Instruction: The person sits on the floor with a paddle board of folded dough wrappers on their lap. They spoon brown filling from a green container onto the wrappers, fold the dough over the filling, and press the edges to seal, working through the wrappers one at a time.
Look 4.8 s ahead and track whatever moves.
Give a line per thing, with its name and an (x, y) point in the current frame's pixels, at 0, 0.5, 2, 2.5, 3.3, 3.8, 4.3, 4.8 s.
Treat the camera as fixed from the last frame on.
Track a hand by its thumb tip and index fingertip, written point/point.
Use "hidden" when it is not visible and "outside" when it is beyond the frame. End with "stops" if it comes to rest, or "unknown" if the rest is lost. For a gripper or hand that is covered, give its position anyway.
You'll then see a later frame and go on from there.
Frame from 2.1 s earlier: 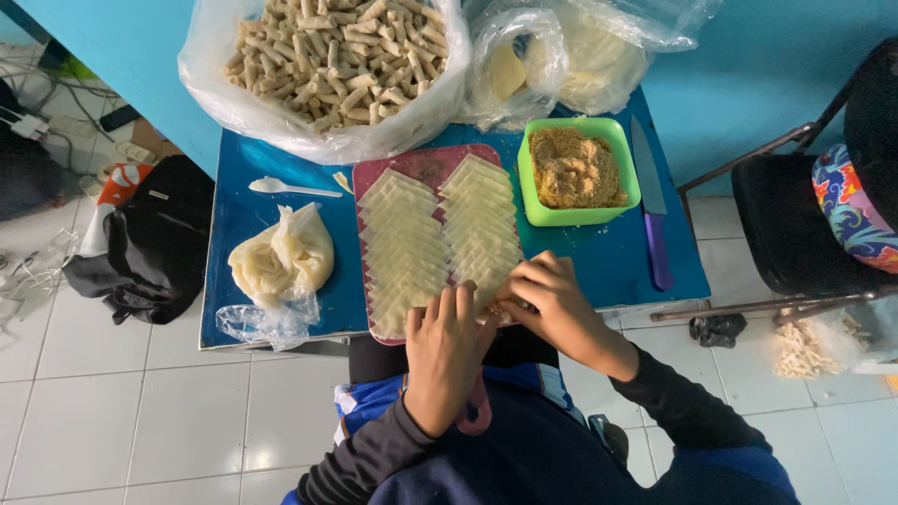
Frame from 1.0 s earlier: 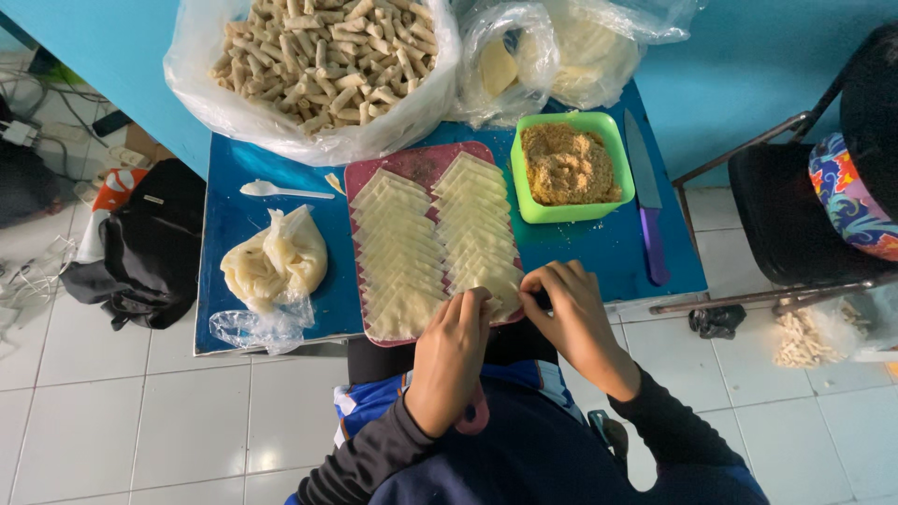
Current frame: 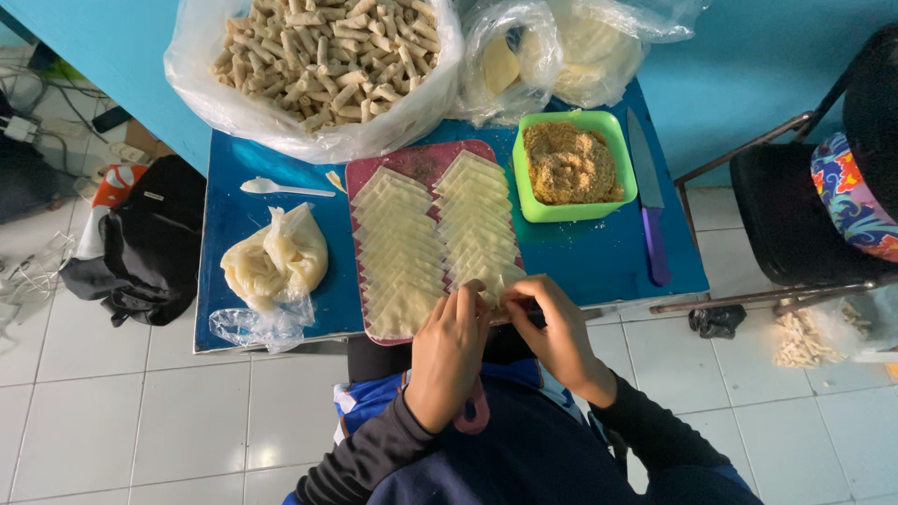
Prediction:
thin dough wrapper: (494, 296) (496, 295) (493, 297) (493, 297) (491, 297) (484, 286) (483, 269) (476, 259)
left hand: (489, 314)/(480, 286) (490, 318)/(489, 295) (479, 321)/(484, 298) (477, 319)/(481, 297) (471, 322)/(478, 288) (470, 295)/(474, 273) (468, 302)/(471, 260) (462, 295)/(454, 249)
right hand: (508, 307)/(510, 290) (507, 311)/(510, 295) (507, 317)/(504, 304) (503, 310)/(500, 297) (504, 307)/(496, 290) (507, 291)/(493, 274) (498, 279)/(490, 264) (488, 266)/(486, 250)

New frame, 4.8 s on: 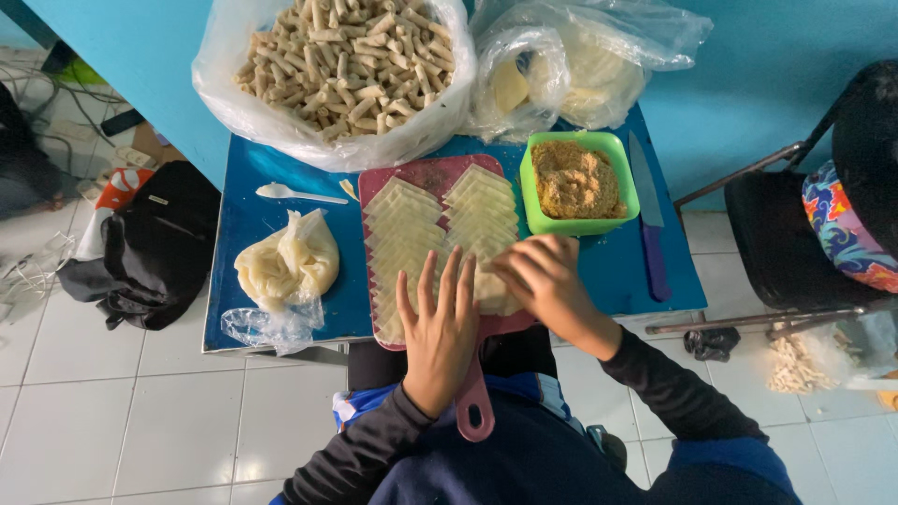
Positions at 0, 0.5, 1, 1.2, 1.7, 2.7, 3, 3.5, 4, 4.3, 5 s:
thin dough wrapper: (487, 267) (481, 51) (475, 48) stops
left hand: (474, 301)/(468, 255) (468, 305)/(463, 277) (470, 309)/(460, 282) (472, 312)/(456, 286) (479, 314)/(454, 291) (476, 306)/(464, 295) (472, 304)/(465, 295) (483, 303)/(477, 296) (491, 310)/(493, 289) (494, 309)/(495, 292) (490, 307)/(484, 290)
right hand: (500, 273)/(499, 257) (581, 142)/(581, 127) (581, 185)/(584, 182) (580, 178)/(586, 176) (512, 278)/(513, 267) (506, 299)/(501, 285) (505, 301)/(499, 289) (523, 288)/(527, 282) (526, 295)/(533, 287) (528, 296)/(534, 287) (508, 305)/(502, 290)

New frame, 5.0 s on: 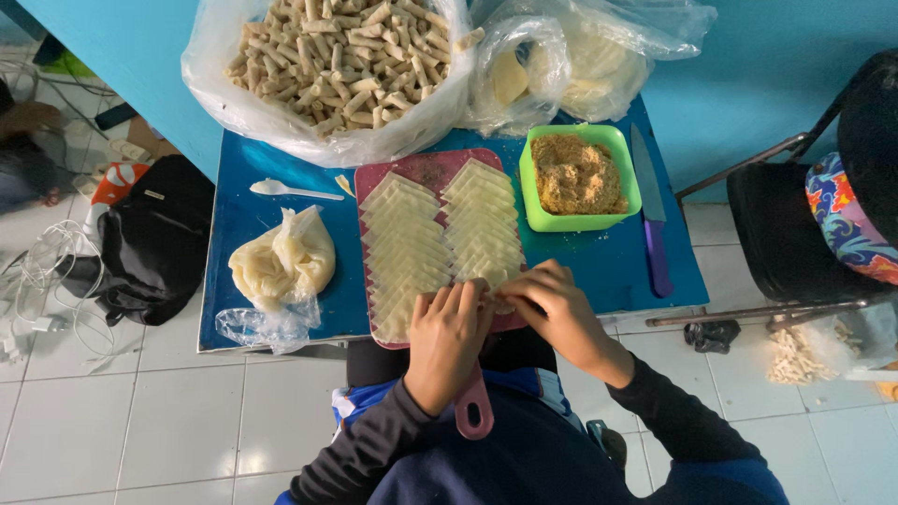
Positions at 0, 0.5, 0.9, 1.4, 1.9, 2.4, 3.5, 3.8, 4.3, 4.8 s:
thin dough wrapper: (495, 299) (495, 289) (496, 294) (495, 293) (500, 290) (499, 290) (495, 270) (490, 262) (502, 237) hidden
left hand: (490, 305)/(484, 288) (481, 318)/(489, 297) (490, 299)/(483, 291) (488, 294)/(486, 287) (485, 304)/(488, 285) (482, 303)/(490, 280) (477, 293)/(483, 259) (471, 282)/(477, 241) (472, 307)/(480, 278) (474, 319)/(477, 285)
right hand: (508, 301)/(502, 287) (513, 308)/(503, 294) (508, 301)/(506, 290) (507, 296)/(508, 283) (512, 298)/(510, 283) (511, 292)/(506, 276) (519, 285)/(505, 268) (510, 276)/(498, 258) (515, 250)/(511, 234) (564, 131)/(573, 126)

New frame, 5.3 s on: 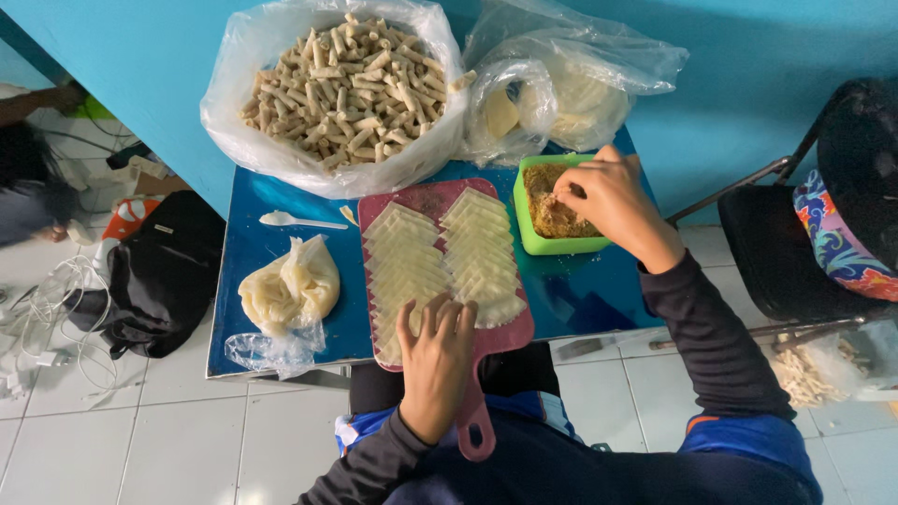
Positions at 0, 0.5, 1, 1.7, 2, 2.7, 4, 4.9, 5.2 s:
left hand: (465, 332)/(470, 303) (466, 322)/(455, 302) (470, 323)/(449, 302) (476, 317)/(457, 305) (476, 318)/(464, 303) (480, 309)/(473, 297) (484, 314)/(480, 296) stops
right hand: (557, 198)/(563, 196) (538, 239)/(541, 234) (486, 316)/(487, 300) (499, 311)/(491, 299) (496, 311)/(489, 301) (505, 306)/(506, 296) (508, 309)/(503, 299) (507, 315)/(500, 301) (509, 322)/(496, 304)

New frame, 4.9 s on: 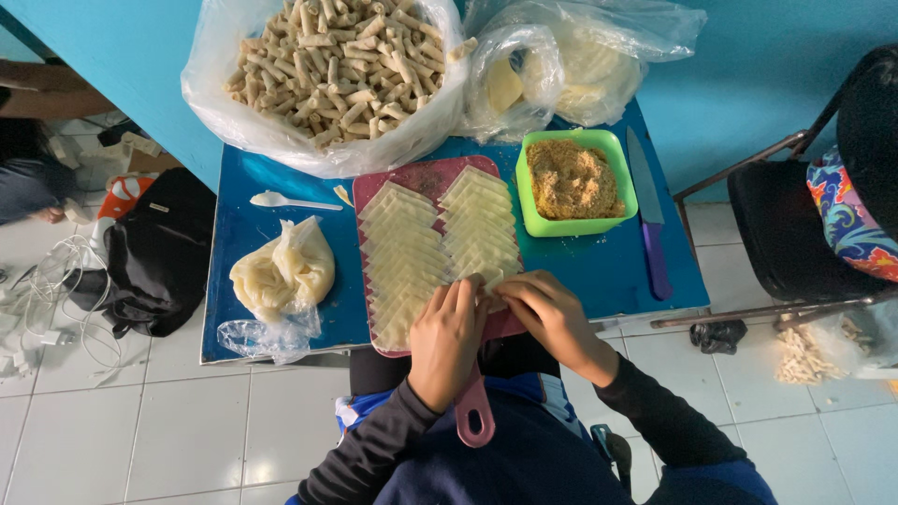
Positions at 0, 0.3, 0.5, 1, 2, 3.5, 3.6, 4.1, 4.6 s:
thin dough wrapper: (491, 289) (489, 286) (488, 287) (491, 286) (493, 291) (490, 280) (491, 281) (492, 275) (481, 261)
left hand: (484, 300)/(480, 281) (486, 298)/(481, 281) (484, 301)/(479, 284) (478, 314)/(487, 291) (478, 305)/(484, 283) (474, 286)/(475, 264) (473, 285)/(475, 264) (476, 287)/(473, 258) (473, 285)/(462, 232)
right hand: (508, 300)/(501, 286) (510, 308)/(497, 289) (513, 311)/(498, 292) (501, 325)/(497, 300) (502, 303)/(502, 285) (497, 282)/(495, 266) (501, 287)/(498, 267) (512, 283)/(503, 268) (495, 267)/(496, 254)

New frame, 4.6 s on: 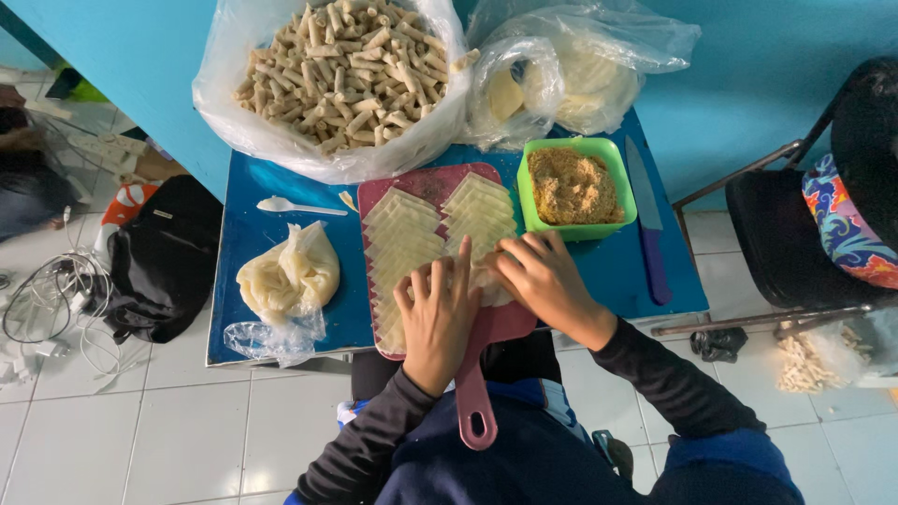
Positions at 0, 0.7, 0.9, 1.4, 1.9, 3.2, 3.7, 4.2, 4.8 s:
thin dough wrapper: (483, 267) (501, 238) (504, 218) hidden hidden hidden hidden hidden hidden
left hand: (475, 291)/(464, 239) (461, 306)/(483, 257) (456, 314)/(464, 276) (461, 311)/(455, 281) (463, 303)/(454, 282) (471, 304)/(446, 287) (464, 301)/(456, 292) (488, 298)/(483, 282) (489, 302)/(483, 286)
right hand: (496, 273)/(497, 260) (518, 243)/(502, 238) (525, 207)/(514, 195) (557, 207)/(552, 185) (561, 194)/(565, 190) (489, 295)/(483, 282) (502, 287)/(504, 279) (512, 287)/(518, 279) (501, 290)/(501, 275)

